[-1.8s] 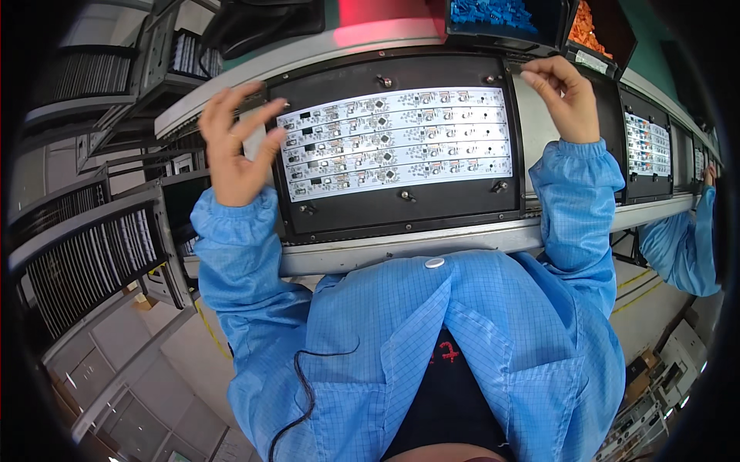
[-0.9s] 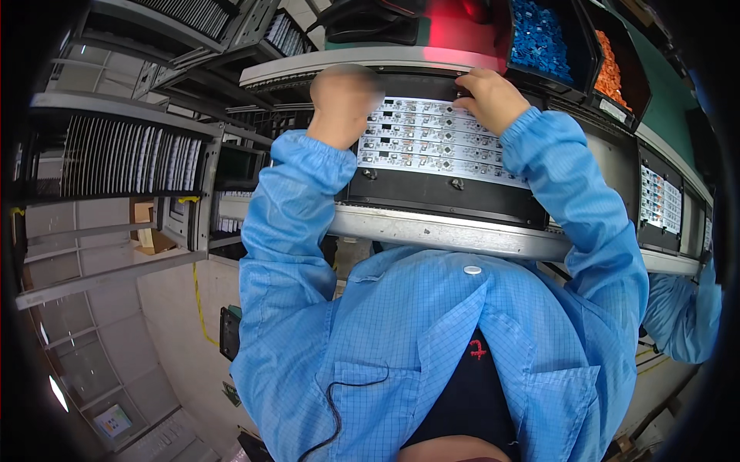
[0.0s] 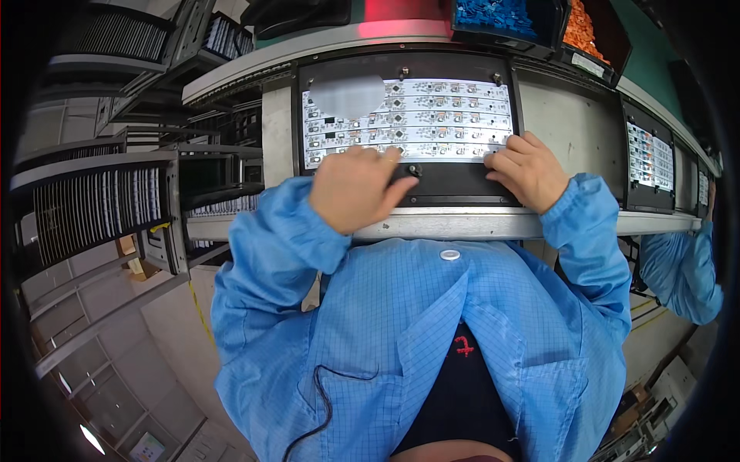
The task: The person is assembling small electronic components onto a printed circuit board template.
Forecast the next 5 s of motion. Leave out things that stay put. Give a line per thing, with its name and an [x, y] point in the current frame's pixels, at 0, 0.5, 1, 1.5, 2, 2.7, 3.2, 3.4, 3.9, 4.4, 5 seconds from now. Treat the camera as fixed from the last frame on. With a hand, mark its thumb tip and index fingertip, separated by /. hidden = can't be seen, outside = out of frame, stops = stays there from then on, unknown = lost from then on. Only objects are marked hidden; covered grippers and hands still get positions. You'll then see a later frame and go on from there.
left hand: [402, 173]/[386, 163] [469, 99]/[455, 93] [480, 3]/[480, 2] outside [357, 77]/[359, 69] [336, 77]/[339, 67] [350, 91]/[355, 79] [352, 73]/[357, 65] [484, 22]/[491, 21] [469, 7]/[472, 5] [376, 91]/[380, 90]
right hand: [495, 171]/[493, 164] [583, 47]/[588, 38] [551, 23]/[549, 15] [558, 15]/[556, 11] [467, 53]/[459, 49] [435, 63]/[418, 60] [570, 16]/outside [582, 25]/[578, 12] [595, 54]/[594, 42] [596, 93]/[594, 77] [490, 20]/[486, 15]

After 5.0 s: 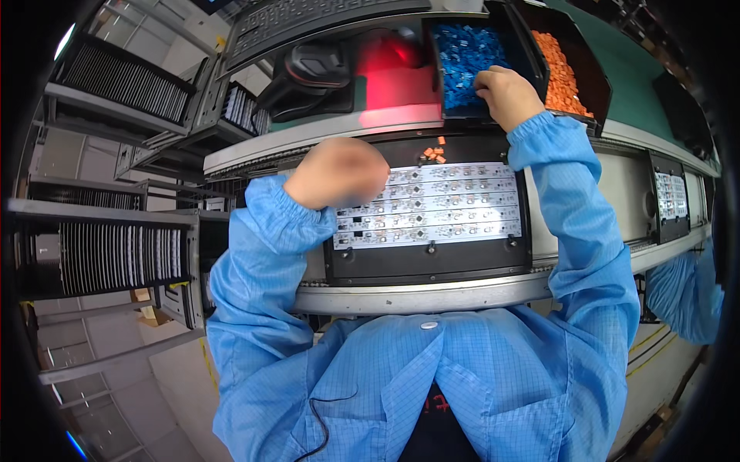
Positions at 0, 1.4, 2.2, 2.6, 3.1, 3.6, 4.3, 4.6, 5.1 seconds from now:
small orange component: hidden hidden hidden hidden hidden [383, 175] [399, 174] stops
small orange component: hidden hidden hidden hidden hidden hidden hidden [441, 153] [455, 147]
small blue component: hidden hidden hidden hidden [343, 168] [333, 166] [347, 179] [355, 182] [369, 187]
left hand: [381, 179]/[385, 177] [366, 177]/[372, 169] [371, 175]/[378, 169] [371, 175]/[379, 167] [361, 166]/[362, 155] [362, 162]/[361, 152] [365, 175]/[368, 167] [379, 183]/[383, 175] [382, 188]/[387, 184]
right hand: [481, 92]/[478, 87] [486, 153]/[478, 142] [520, 175]/[514, 173] [506, 178]/[497, 169] [413, 165]/[412, 158] [404, 169]/[405, 162] [461, 141]/[462, 137] [456, 156]/[460, 149] [469, 149]/[467, 141]

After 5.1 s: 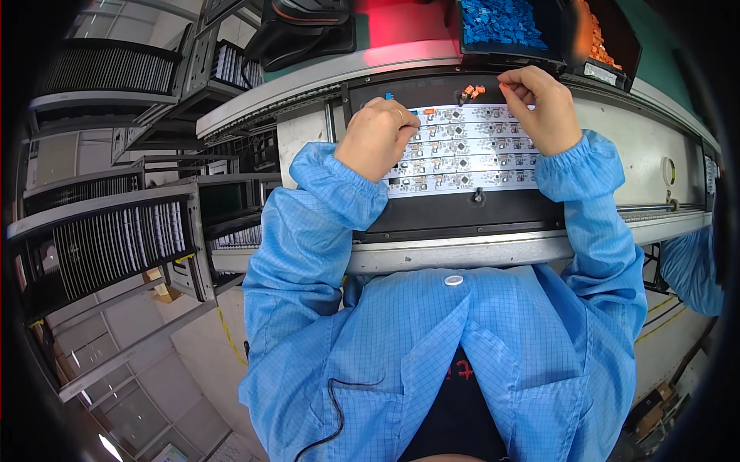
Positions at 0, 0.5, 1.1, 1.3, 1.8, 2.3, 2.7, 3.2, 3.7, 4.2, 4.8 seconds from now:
small orange component: [503, 84] [445, 127] [450, 128] stops
small orange component: hidden hidden hidden hidden [486, 88] [499, 86] [476, 88] [470, 111] [465, 131] [462, 139] [470, 140]
small blue component: [429, 118] [449, 124] stops
small blue component: hidden [391, 102] [398, 92] [389, 101] hidden hidden hidden [449, 141] stops
small blue component: hidden hidden hidden hidden hidden hidden hidden hidden hidden [405, 88] [420, 116]
left hand: [409, 130]/[414, 125] [382, 99]/[380, 92] [391, 100]/[391, 91] [385, 107]/[387, 96] [415, 141]/[420, 134] [419, 145]/[425, 137] [416, 146]/[421, 140] [411, 136]/[422, 128] [399, 107]/[401, 93] [404, 96]/[403, 89] [411, 121]/[415, 116]
right hand: [508, 90]/[505, 81] [462, 124]/[462, 114] [446, 125]/[445, 116] [448, 134]/[441, 127] [495, 89]/[494, 81] [504, 88]/[499, 74] [485, 108]/[474, 98] [489, 132]/[491, 122] [472, 131]/[474, 125] [466, 138]/[467, 131] [508, 114]/[490, 104]

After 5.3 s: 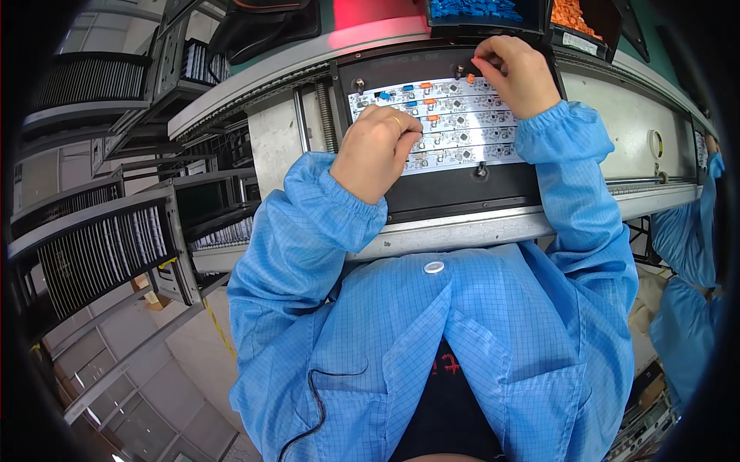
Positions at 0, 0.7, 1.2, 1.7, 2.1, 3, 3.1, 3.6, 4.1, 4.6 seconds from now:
small orange component: [475, 60] [480, 103] [442, 133] [461, 131] stops
small orange component: [471, 79] [471, 79] [471, 79] [471, 79] [488, 83] [529, 97] [529, 98] [513, 115] [473, 139] [467, 148]
small blue component: [419, 135] [438, 134] stops
small blue component: [384, 96] [389, 93] [393, 91] [409, 118] [420, 127] [444, 152] stops
left hand: [414, 137]/[415, 131] [401, 122]/[404, 110] [388, 90]/[387, 86] [404, 124]/[406, 117] [422, 149]/[427, 139] [436, 155]/[441, 146] [438, 155]/[443, 148] [436, 163]/[447, 157] [390, 110]/[396, 103] [369, 108]/[373, 97]
right hand: [482, 60]/[480, 47] [491, 107]/[486, 95] [452, 132]/[450, 123] [481, 109]/[474, 102] [487, 84]/[486, 75] [528, 104]/[528, 90] [527, 107]/[528, 93] [515, 122]/[514, 110] [493, 144]/[479, 137] [479, 150]/[471, 138]

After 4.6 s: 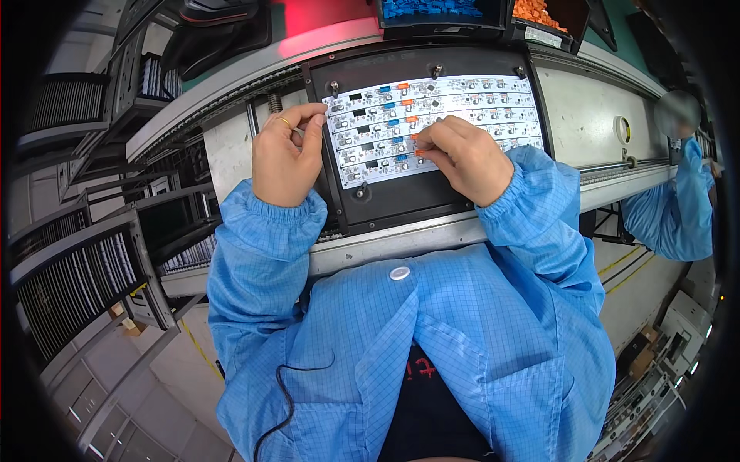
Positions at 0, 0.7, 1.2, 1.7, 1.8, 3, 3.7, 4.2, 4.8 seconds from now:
black carrier tray: [435, 127] [435, 127] [446, 127] [590, 103] stops
white circuit board panel: [435, 122] [435, 122] [448, 124] [590, 103] stops
black slotted carrier tray: hidden hidden hidden hidden hidden [283, 385] [285, 369] [306, 220] [341, 142]
left hand: [316, 121]/[319, 109] [293, 141]/[307, 123] [310, 158]/[328, 141] [329, 137]/[351, 124] [311, 134]/[331, 121] [308, 390]/[318, 387] [256, 397]/[253, 387] [206, 277]/[208, 251] [227, 163]/[238, 158]
right hand: [432, 154]/[423, 143] [465, 179]/[433, 164] [293, 253]/[267, 246] [299, 219]/[283, 218] [321, 210]/[307, 209] [270, 313]/[266, 316] [278, 360]/[261, 356] [444, 197]/[433, 152] [472, 146]/[474, 114]

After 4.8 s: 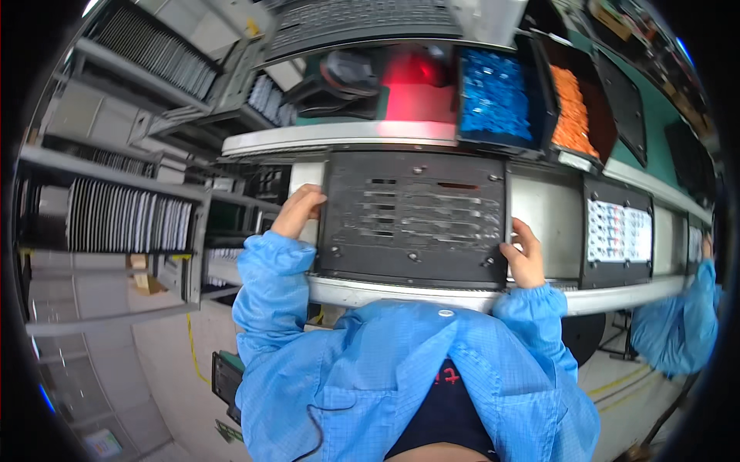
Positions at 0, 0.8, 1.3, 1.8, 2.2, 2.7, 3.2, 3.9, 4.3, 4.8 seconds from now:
white circuit board panel: hidden [78, 193] [176, 235] [363, 206] [400, 197] [409, 209] [411, 217] stops
left hand: [325, 196]/[331, 196] [83, 211]/[77, 220] [199, 332]/[202, 344] [409, 316]/[410, 275] [321, 172]/[323, 147] [329, 185]/[331, 165] [326, 190]/[326, 169] [367, 181]/[369, 164] [419, 182]/[421, 172] [386, 177]/[399, 171]
right hand: [506, 249]/[516, 224] [510, 223]/[508, 211] [530, 239]/[517, 216] [482, 227]/[469, 186] [497, 181]/[494, 163] [499, 206]/[498, 183] [502, 198]/[503, 178] [490, 185]/[500, 186] [500, 186]/[505, 186] [502, 245]/[500, 228]

